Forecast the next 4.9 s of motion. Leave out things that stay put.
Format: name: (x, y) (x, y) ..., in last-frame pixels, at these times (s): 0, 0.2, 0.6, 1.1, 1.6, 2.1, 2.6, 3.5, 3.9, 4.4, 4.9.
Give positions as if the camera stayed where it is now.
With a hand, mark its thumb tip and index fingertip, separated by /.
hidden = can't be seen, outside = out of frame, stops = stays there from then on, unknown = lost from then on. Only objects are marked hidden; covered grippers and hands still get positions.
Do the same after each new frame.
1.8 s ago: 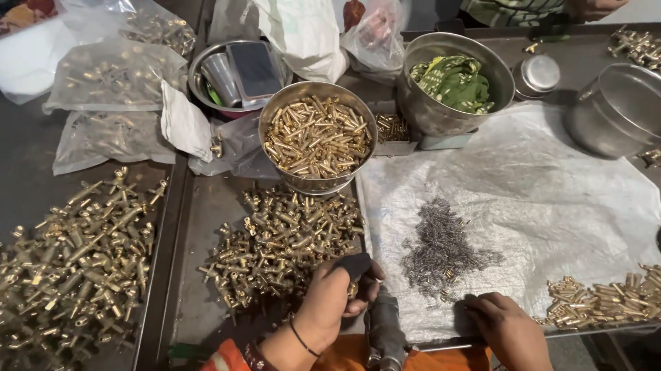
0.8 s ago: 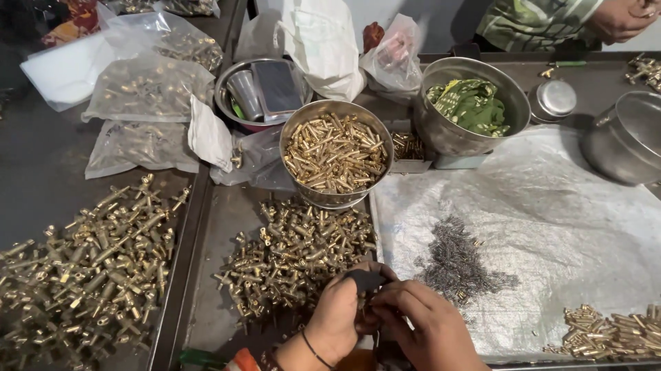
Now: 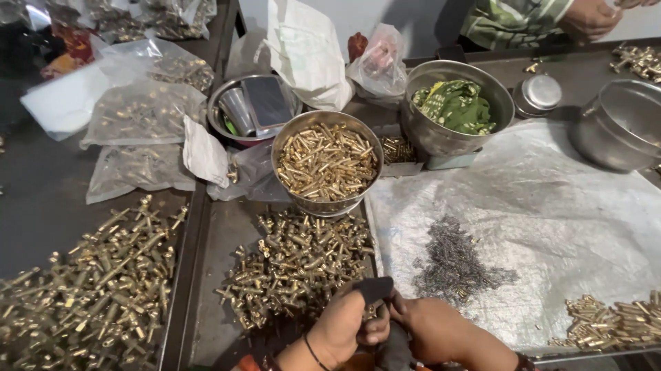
grey electric screwdriver: (395, 350) (397, 351) (424, 339) (471, 343) (478, 343) (449, 355) (438, 354) (418, 345) (444, 338) (449, 348) (421, 369)
brass valve body: (370, 311) (367, 311) (362, 311) (355, 311) (349, 316) (352, 334) hidden hidden hidden hidden hidden
brass valve body: hidden hidden hidden hidden hidden hidden hidden (282, 279) (301, 295) (333, 322) (340, 328)
left hand: (382, 283)/(394, 305) (368, 295)/(384, 291) (348, 287)/(362, 286) (357, 282)/(376, 303) (348, 283)/(375, 307) (361, 297)/(380, 315) (242, 312)/(240, 316) (280, 294)/(287, 276) (325, 294)/(327, 290) (334, 292)/(349, 314) (341, 302)/(359, 322)
right hand: (408, 344)/(388, 306) (409, 353)/(380, 318) (401, 349)/(390, 318) (500, 344)/(469, 323) (495, 330)/(475, 314) (463, 357)/(449, 355) (449, 347)/(436, 348) (430, 339)/(412, 335) (455, 333)/(431, 320) (466, 339)/(443, 333) (437, 370)/outside

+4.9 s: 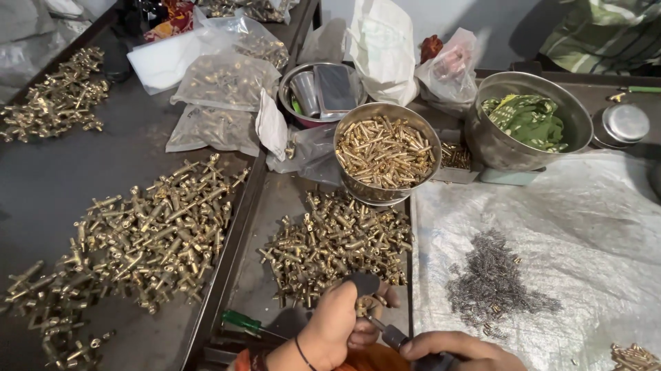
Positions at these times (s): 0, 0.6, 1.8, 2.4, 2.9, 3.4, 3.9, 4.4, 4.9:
grey electric screwdriver: (439, 364) (449, 361) (479, 360) (455, 357) (442, 347) (446, 355) (450, 363) (466, 340) (476, 329)
brass valve body: (367, 306) (369, 316) (365, 327) hidden hidden hidden hidden hidden hidden
brass valve body: hidden hidden hidden hidden hidden (323, 262) (318, 266) (354, 291) (356, 290)
left hand: (373, 283)/(386, 305) (381, 290)/(394, 310) (373, 303)/(389, 297) (238, 252)/(223, 239) (322, 254)/(322, 242) (325, 255)/(333, 244) (315, 234)/(336, 242) (355, 263)/(366, 285) (361, 252)/(386, 286)
right hand: (456, 369)/outside (465, 366)/(462, 367) (487, 358)/(474, 345) (468, 356)/(446, 341) (448, 348)/(429, 339) (465, 358)/(430, 343) (468, 363)/(437, 344) (469, 336)/(453, 304) (473, 338)/(464, 296)

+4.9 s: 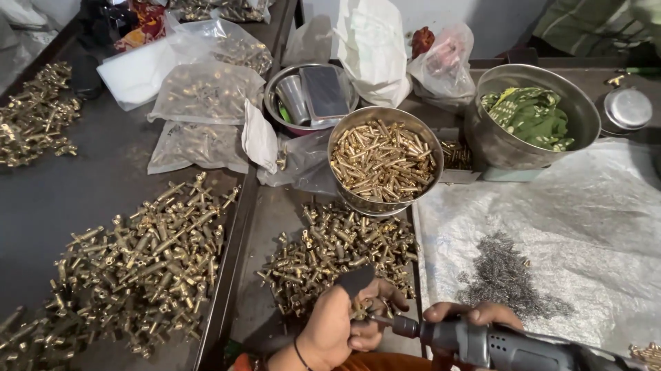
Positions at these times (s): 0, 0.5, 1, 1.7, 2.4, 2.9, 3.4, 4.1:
grey electric screwdriver: (491, 345) (510, 343) (516, 353) (470, 363) (477, 362) (497, 365) (498, 369) outside
brass valve body: (362, 310) (362, 332) (373, 347) hidden hidden hidden hidden hidden
brass valve body: hidden hidden hidden hidden (350, 263) (375, 316) (377, 312) (379, 334)
left hand: (364, 269)/(393, 304) (372, 308)/(400, 309) (363, 346)/(400, 323) (320, 275)/(319, 243) (354, 276)/(360, 256) (374, 299)/(382, 302) (370, 276)/(394, 312) (392, 309)/(405, 327)
right hand: (488, 356)/(475, 310) (493, 355)/(474, 307) (492, 361)/(471, 315) outside/(457, 344) (496, 356)/(458, 341) (497, 368)/(484, 327) (508, 364)/(490, 345) outside

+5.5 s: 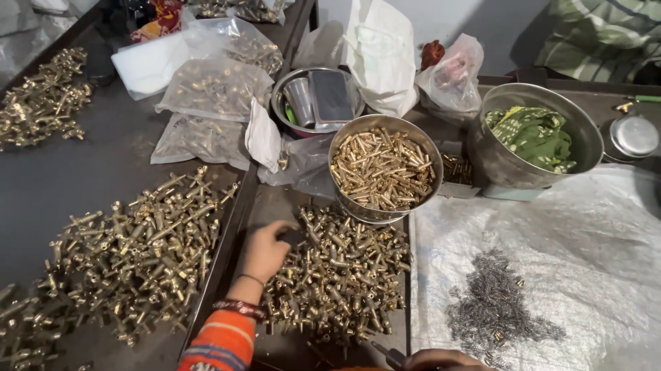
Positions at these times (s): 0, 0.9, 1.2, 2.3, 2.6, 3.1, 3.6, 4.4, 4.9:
grey electric screwdriver: (418, 367) outside outside outside (416, 367) outside outside outside outside
brass valve body: hidden hidden hidden hidden hidden (336, 300) (359, 325) (377, 329) (364, 323)
left hand: (290, 244)/(297, 228) (358, 291)/(379, 336) (355, 301)/(376, 320) (250, 246)/(244, 229) (269, 249)/(290, 235) (335, 278)/(337, 281) (362, 290)/(381, 327) (366, 316)/(384, 319) (362, 290)/(381, 313)
right hand: outside/(440, 369) outside outside/(460, 369) outside/(426, 364) outside/(412, 369) outside/(444, 353) outside/(469, 367) outside/(460, 368) outside

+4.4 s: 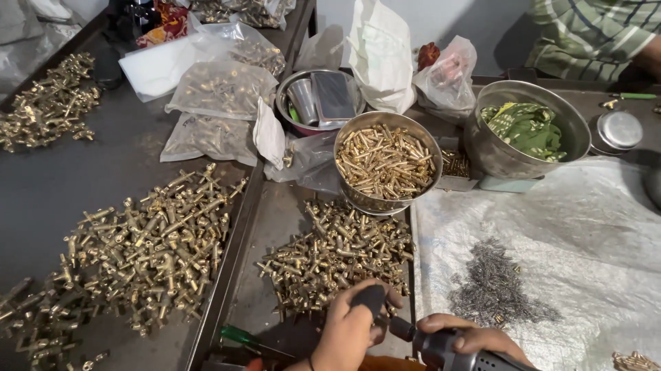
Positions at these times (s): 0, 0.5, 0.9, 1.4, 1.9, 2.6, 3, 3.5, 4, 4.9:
grey electric screwdriver: (470, 357) (471, 359) (468, 358) (494, 352) (474, 353) (420, 351) (430, 347) (455, 344) (473, 360) (462, 354)
brass valve body: (383, 312) (371, 307) (370, 313) (377, 314) hidden hidden hidden hidden hidden hidden
left hand: (372, 301)/(389, 302) (367, 275)/(387, 297) (370, 286)/(389, 297) (366, 297)/(385, 287) (313, 278)/(326, 278) (299, 249)/(305, 238) (285, 242)/(286, 231) (355, 283)/(353, 295) (360, 283)/(376, 314) (335, 301)/(351, 285)
right hand: (484, 358)/(463, 344) (489, 363)/(474, 347) (482, 364)/(467, 349) (465, 359)/(473, 320) (490, 354)/(469, 329) (432, 355)/(415, 349) (448, 352)/(427, 342) (469, 337)/(450, 304) (484, 359)/(457, 340) (465, 360)/(451, 328)

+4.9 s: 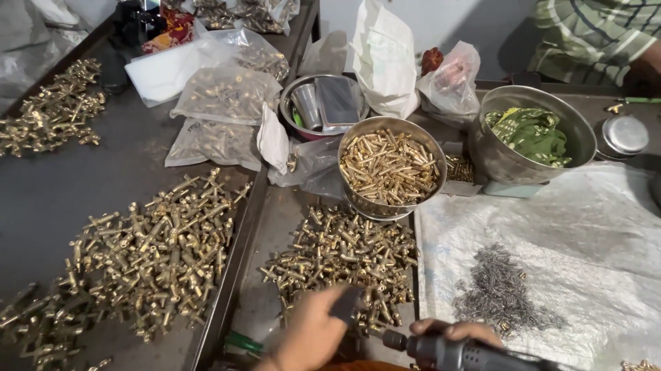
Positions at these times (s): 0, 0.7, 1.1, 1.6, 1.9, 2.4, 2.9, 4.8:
grey electric screwdriver: (470, 357) (421, 349) (422, 348) (468, 353) (481, 361) (502, 340) (501, 341) hidden
brass valve body: hidden hidden (302, 261) (364, 311) (365, 319) (369, 330) (375, 324) (362, 325)
left hand: (341, 304)/(356, 289) (280, 244)/(300, 223) (300, 252)/(308, 241) (369, 290)/(381, 310) (364, 282)/(384, 318) (360, 300)/(383, 302) (368, 309)/(388, 304) (370, 299)/(384, 318)
right hand: (473, 363)/(458, 331) (431, 348)/(412, 344) (426, 348)/(410, 343) (486, 355)/(458, 333) (491, 362)/(464, 336) (476, 340)/(461, 308) (473, 346)/(457, 306) unknown

